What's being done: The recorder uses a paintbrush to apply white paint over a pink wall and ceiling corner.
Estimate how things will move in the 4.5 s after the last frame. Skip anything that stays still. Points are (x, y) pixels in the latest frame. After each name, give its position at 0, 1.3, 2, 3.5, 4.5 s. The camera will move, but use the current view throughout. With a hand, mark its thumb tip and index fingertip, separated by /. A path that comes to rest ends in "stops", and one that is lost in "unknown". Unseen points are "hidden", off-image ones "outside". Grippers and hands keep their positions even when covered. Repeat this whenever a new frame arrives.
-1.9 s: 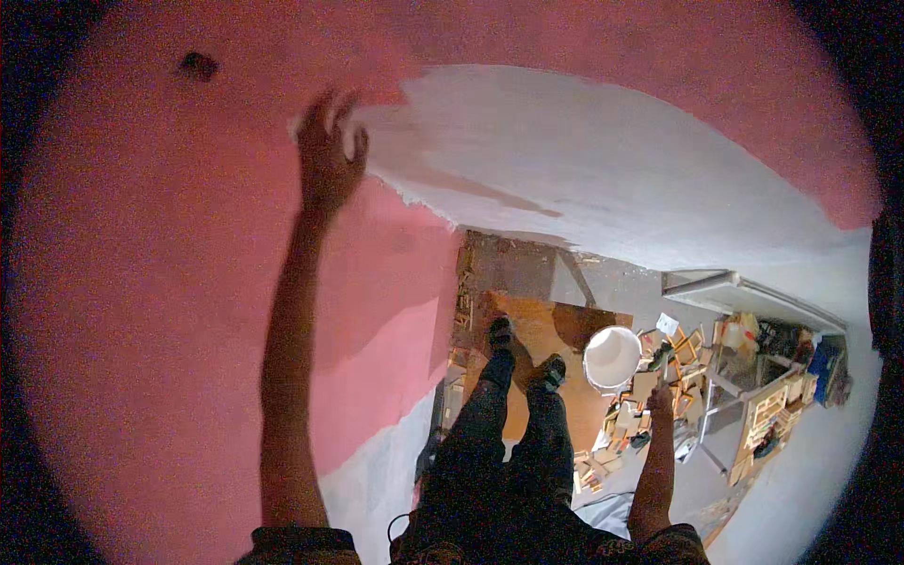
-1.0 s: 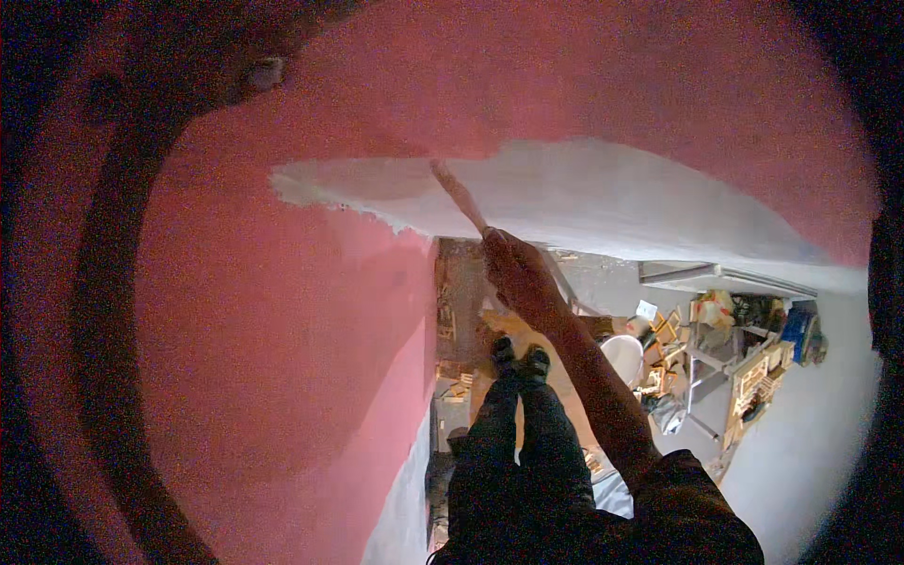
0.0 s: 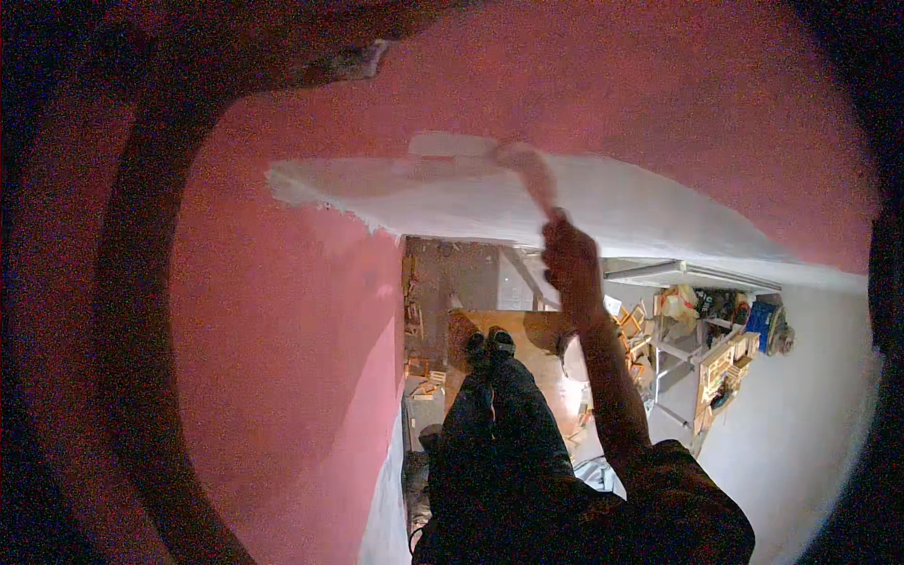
paintbrush: (544, 195) (463, 214) (623, 237) (538, 221) (418, 204)
right hand: (550, 226)/(542, 223) (477, 248)/(474, 247) (607, 251)/(598, 261) (522, 245)/(531, 229) (406, 240)/(409, 227)

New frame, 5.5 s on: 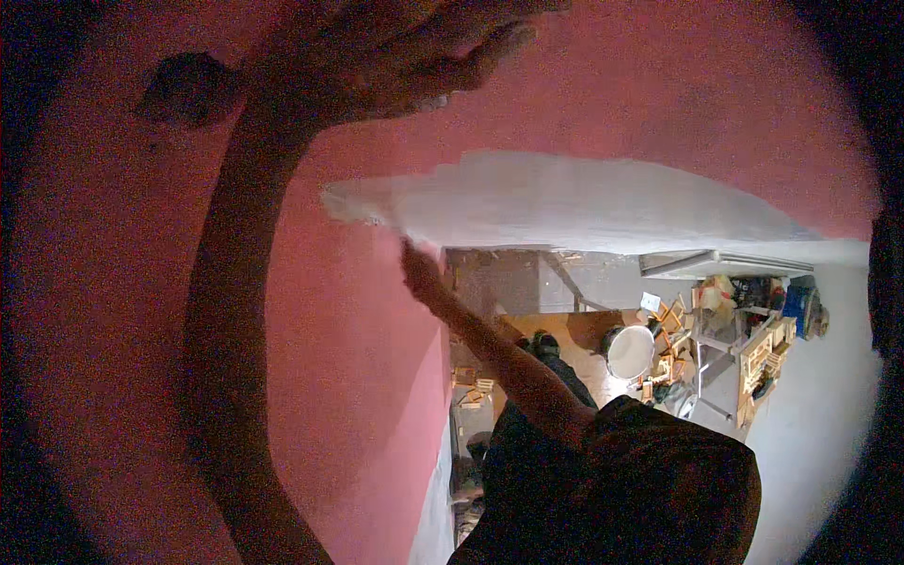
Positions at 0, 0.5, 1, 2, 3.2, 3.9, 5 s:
paintbrush: (398, 233) (601, 236) (377, 259) (334, 217) (370, 192) (336, 199) (407, 204)
left hand: (520, 58)/(561, 3) (510, 37)/(543, 10) (503, 22)/(531, 12) (478, 41)/(514, 2) (506, 59)/(535, 10) (506, 60)/(546, 4) (466, 55)/(513, 21)
right hand: (433, 252)/(424, 240) (592, 249)/(581, 255) (424, 263)/(416, 256) (340, 249)/(333, 227) (377, 205)/(386, 233) (355, 226)/(342, 206) (410, 226)/(402, 238)

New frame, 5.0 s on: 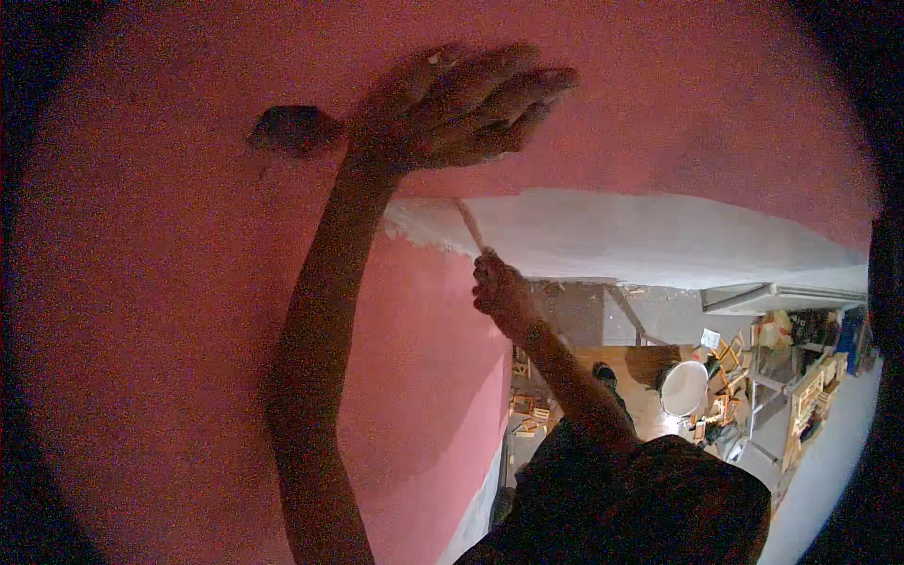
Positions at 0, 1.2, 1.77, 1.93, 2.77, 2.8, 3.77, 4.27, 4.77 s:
paintbrush: (477, 236) (470, 234) (617, 256) (515, 231) (537, 221) (523, 222) (426, 258) (736, 450) (716, 493)
left hand: (523, 114)/(558, 85) (546, 137)/(579, 106) (556, 131)/(584, 94) (558, 141)/(596, 95) (577, 119)/(609, 94) (576, 122)/(610, 96) (523, 126)/(566, 99) (558, 207)/(556, 172) (606, 387)/(591, 370)
right hand: (479, 256)/(472, 267) (469, 259)/(461, 274) (596, 277)/(588, 271) (509, 248)/(497, 256) (546, 235)/(533, 258) (532, 234)/(521, 259) (439, 288)/(436, 294) (718, 460)/(723, 454) (707, 503)/(710, 506)

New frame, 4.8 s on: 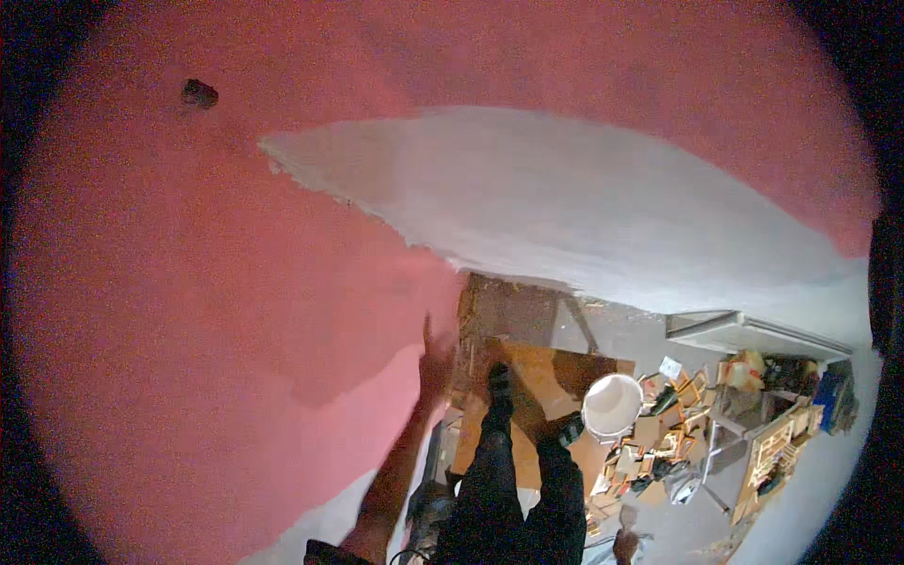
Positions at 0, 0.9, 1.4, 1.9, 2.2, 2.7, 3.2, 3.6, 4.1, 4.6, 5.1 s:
paintbrush: (627, 523) (600, 420) (604, 414) (625, 428) (667, 411) (833, 300) (837, 290) (806, 260) (808, 270) (829, 291) (828, 287)
left hand: (460, 349)/(441, 324) (584, 466)/(585, 458) (565, 453)/(567, 447) (630, 356)/(638, 346) (778, 253)/(787, 230) unknown
right hand: (614, 531)/(619, 536) (600, 428)/(602, 427) (591, 415)/(597, 414) (610, 423)/(605, 427) (666, 419)/(658, 421) (827, 323)/(828, 311) (830, 310)/(831, 300) (802, 295)/(807, 279) (807, 302)/(811, 286) (826, 310)/(828, 299) (821, 304)/(822, 292)

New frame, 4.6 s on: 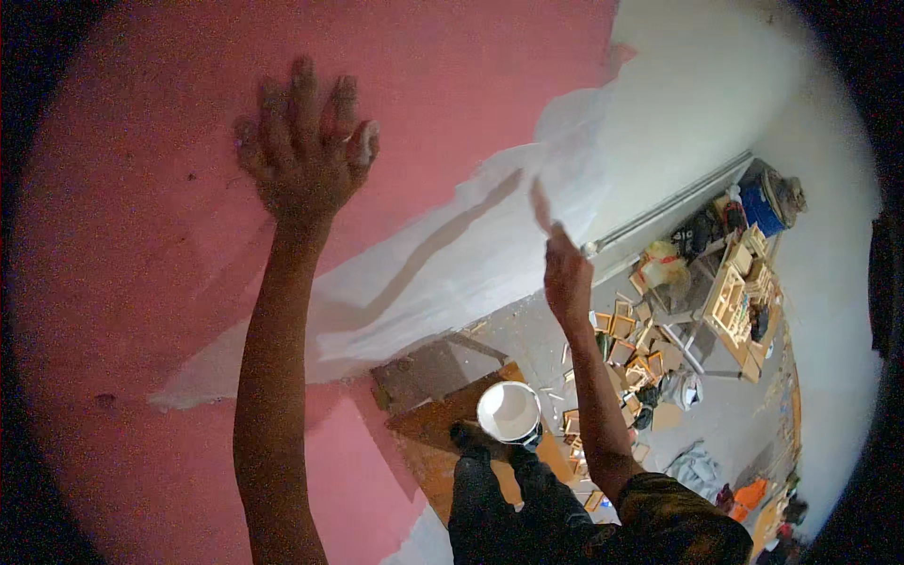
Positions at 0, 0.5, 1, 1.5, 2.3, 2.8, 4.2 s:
paintbrush: (544, 215) (538, 214) (525, 200) (554, 185) (588, 186) (360, 305) (508, 220)
right hand: (551, 239)/(554, 221) (536, 243)/(535, 226) (518, 236)/(522, 215) (561, 212)/(560, 202) (591, 208)/(593, 196) (386, 320)/(379, 299) (497, 254)/(506, 237)

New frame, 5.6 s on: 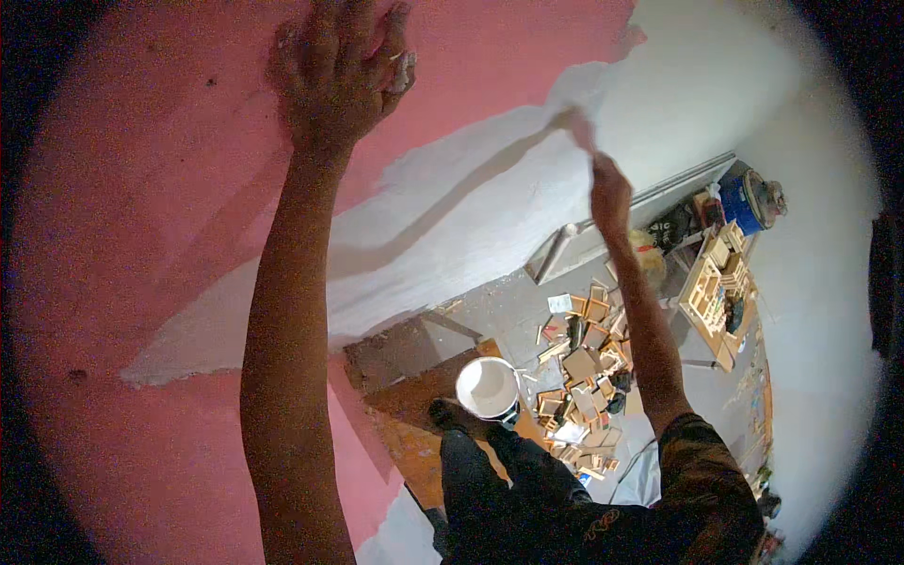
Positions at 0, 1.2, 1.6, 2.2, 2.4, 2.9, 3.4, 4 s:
paintbrush: (588, 141) (477, 218) (486, 413) (492, 459) (477, 466) (387, 450) (411, 450) (399, 448)
left hand: (403, 39)/outside (367, 63)/(364, 17) (385, 142)/(365, 101) (494, 467)/(504, 462) (476, 471)/(489, 469) (395, 452)/(398, 453) (415, 459)/(420, 459) (402, 455)/(407, 457)
right hand: (593, 169)/(590, 161) (488, 245)/(486, 228) (499, 415)/(493, 413) (501, 473)/(499, 471) (501, 492)/(491, 500) (502, 557)/(508, 547) (528, 534)/(530, 525) (537, 562)/(531, 555)

